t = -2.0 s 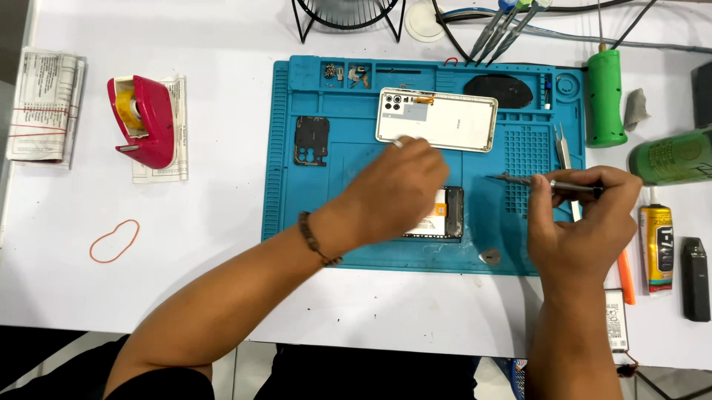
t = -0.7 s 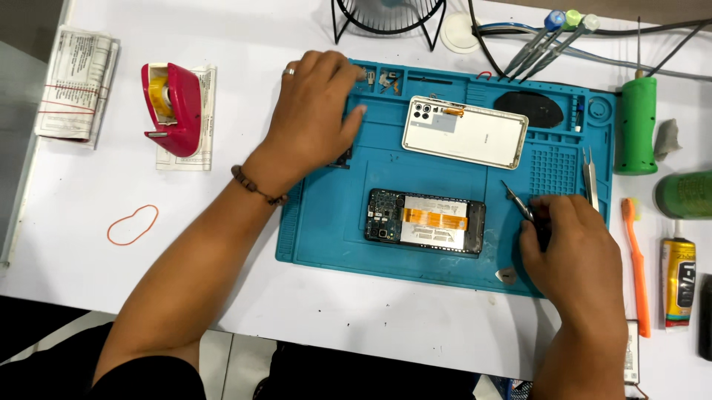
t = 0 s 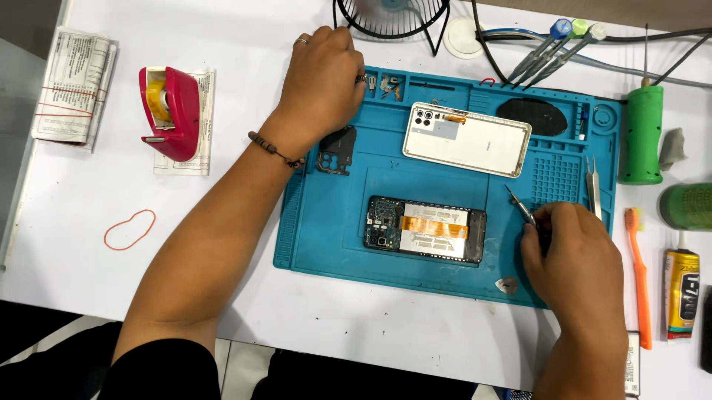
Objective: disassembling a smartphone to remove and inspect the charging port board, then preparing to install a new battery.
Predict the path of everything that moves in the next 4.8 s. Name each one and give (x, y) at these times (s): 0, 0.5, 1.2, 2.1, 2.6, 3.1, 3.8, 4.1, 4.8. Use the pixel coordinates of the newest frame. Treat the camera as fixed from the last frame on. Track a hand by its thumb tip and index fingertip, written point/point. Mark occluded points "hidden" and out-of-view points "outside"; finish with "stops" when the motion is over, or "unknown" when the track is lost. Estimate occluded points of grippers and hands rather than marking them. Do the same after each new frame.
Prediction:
silver precision screwdriver: (530, 218) (529, 218) (527, 218) (467, 207) stops
small dark cluster of screws on a magnet: (362, 79) (365, 78) (374, 139) (387, 209) (391, 210) (393, 210) (361, 174) (369, 185) (376, 191)
left hand: (360, 81)/(358, 73) (369, 88)/(360, 74) (375, 148)/(374, 136) (392, 220)/(391, 207) (395, 219)/(394, 209) (394, 220)/(394, 206) (365, 182)/(365, 167) (376, 193)/(376, 180) (381, 199)/(381, 187)
right hand: (530, 230)/(541, 220) (530, 230)/(541, 220) (528, 232)/(538, 218) (416, 217)/(416, 214) (417, 213)/(418, 218) (419, 214)/(423, 217) (401, 170)/(403, 170) (407, 175)/(399, 169) (399, 192)/(399, 195)

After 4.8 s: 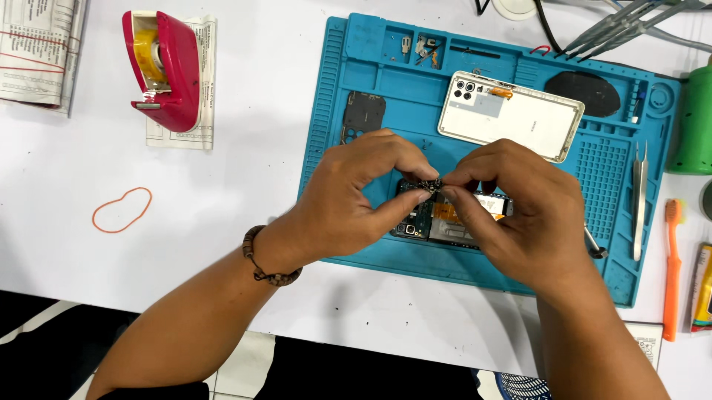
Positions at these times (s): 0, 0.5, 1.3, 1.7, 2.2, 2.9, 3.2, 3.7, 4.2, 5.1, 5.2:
small dark cluster of screws on a magnet: (429, 184) (426, 174) (430, 168) (436, 179) (436, 181) (437, 180) (436, 179) (437, 181) (439, 177) (424, 176) (424, 177)
left hand: (426, 191)/(431, 178) (423, 182)/(428, 164) (423, 178)/(432, 159) (424, 181)/(436, 181) (422, 179)/(437, 181) (424, 179)/(434, 183) (429, 190)/(434, 178) (432, 195)/(434, 175) (427, 188)/(429, 169) (425, 185)/(427, 161) (424, 185)/(427, 161)
right hand: (449, 183)/(450, 188) (451, 156)/(453, 159) (453, 173)/(455, 156) (446, 183)/(455, 171) (443, 181)/(448, 177) (441, 184)/(446, 178) (446, 186)/(451, 173) (447, 185)/(451, 173) (447, 177)/(454, 166) (452, 180)/(447, 164) (451, 182)/(449, 162)

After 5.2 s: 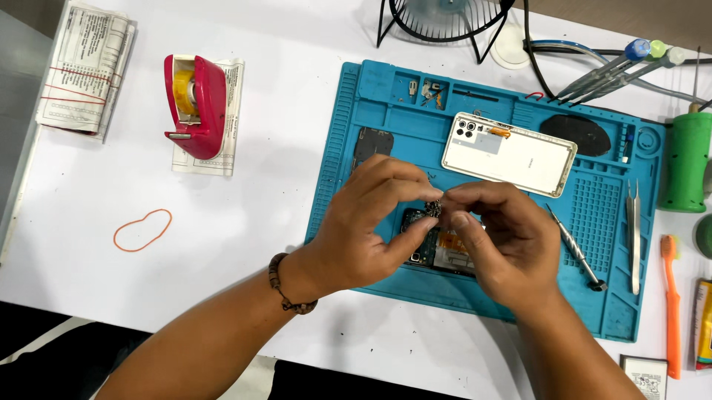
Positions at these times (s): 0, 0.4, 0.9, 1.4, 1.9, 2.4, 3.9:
small dark cluster of screws on a magnet: (433, 209) (435, 215) (436, 214) (437, 217) (441, 220) (444, 222) (444, 214)
left hand: (432, 216)/(436, 195) (436, 220)/(439, 206) (439, 222)/(441, 202) (441, 227)/(441, 202) (433, 230)/(444, 210) (439, 227)/(440, 216) (438, 224)/(431, 219)
right hand: (457, 214)/(455, 196) (449, 219)/(452, 199) (450, 216)/(451, 196) (452, 217)/(449, 199) (454, 218)/(448, 199) (459, 215)/(453, 200) (454, 213)/(458, 217)

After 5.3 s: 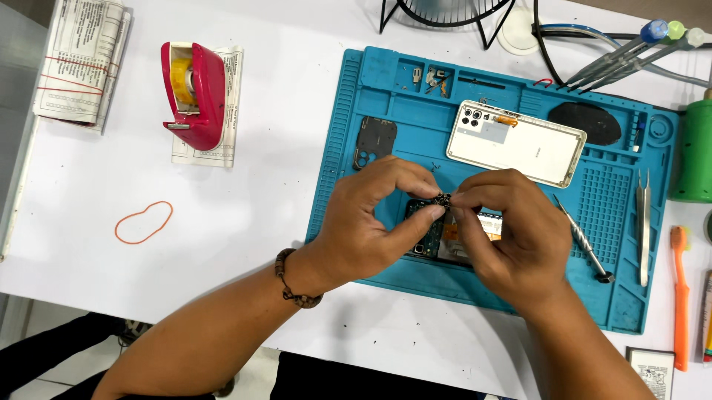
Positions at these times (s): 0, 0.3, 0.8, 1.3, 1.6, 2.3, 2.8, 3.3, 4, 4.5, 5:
small dark cluster of screws on a magnet: (442, 200) (443, 200) (443, 199) (442, 199) (441, 199) (430, 174) (430, 181) (440, 194) (444, 198) (443, 195) (441, 192)
left hand: (438, 208)/(431, 198) (438, 208)/(430, 198) (437, 207)/(429, 197) (436, 207)/(428, 197) (437, 206)/(430, 196) (419, 183)/(416, 175) (424, 189)/(419, 181) (434, 201)/(433, 189) (432, 203)/(446, 186) (434, 203)/(438, 185) (432, 201)/(432, 188)
right hand: (460, 200)/(457, 203) (463, 200)/(463, 202) (464, 201)/(462, 195) (458, 199)/(457, 200) (465, 197)/(461, 196) (444, 172)/(440, 167) (467, 186)/(456, 166) (447, 203)/(450, 182) (454, 207)/(468, 188) (454, 206)/(468, 187) (449, 200)/(457, 199)

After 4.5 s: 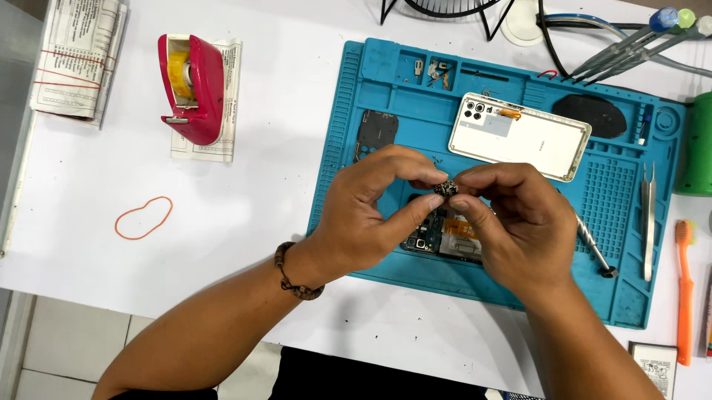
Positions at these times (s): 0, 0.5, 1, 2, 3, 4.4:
small dark cluster of screws on a magnet: (446, 189) (444, 186) (444, 187) (446, 190) (444, 190) (431, 174)
left hand: (437, 197)/(442, 179) (435, 196)/(435, 182) (436, 195)/(435, 184) (437, 200)/(437, 188) (437, 199)/(435, 188) (425, 185)/(421, 164)
right hand: (457, 200)/(471, 181) (453, 194)/(460, 193) (452, 194)/(461, 193) (455, 193)/(463, 191) (460, 191)/(465, 194) (456, 172)/(458, 169)

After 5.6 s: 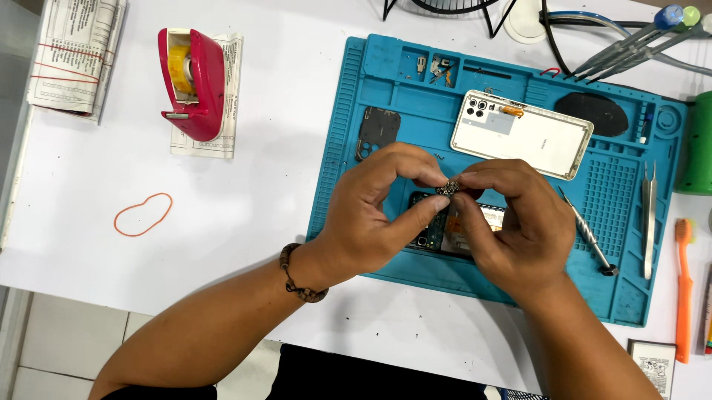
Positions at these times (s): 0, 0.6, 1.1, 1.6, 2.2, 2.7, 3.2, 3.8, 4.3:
small dark cluster of screws on a magnet: (448, 189) (448, 191) (455, 194) (455, 194) (454, 196) (452, 195) (450, 198) (448, 204) (450, 213)
left hand: (442, 198)/(440, 184) (438, 195)/(434, 180) (446, 204)/(451, 174) (449, 209)/(459, 178) (447, 207)/(459, 181) (447, 206)/(460, 183) (442, 203)/(444, 191) (440, 204)/(447, 188) (440, 208)/(451, 194)
right hand: (459, 188)/(467, 181) (454, 197)/(463, 186) (464, 198)/(472, 196) (463, 200)/(474, 201) (461, 201)/(487, 196) (459, 197)/(481, 197) (462, 205)/(486, 198) (464, 213)/(473, 207) (462, 217)/(467, 211)

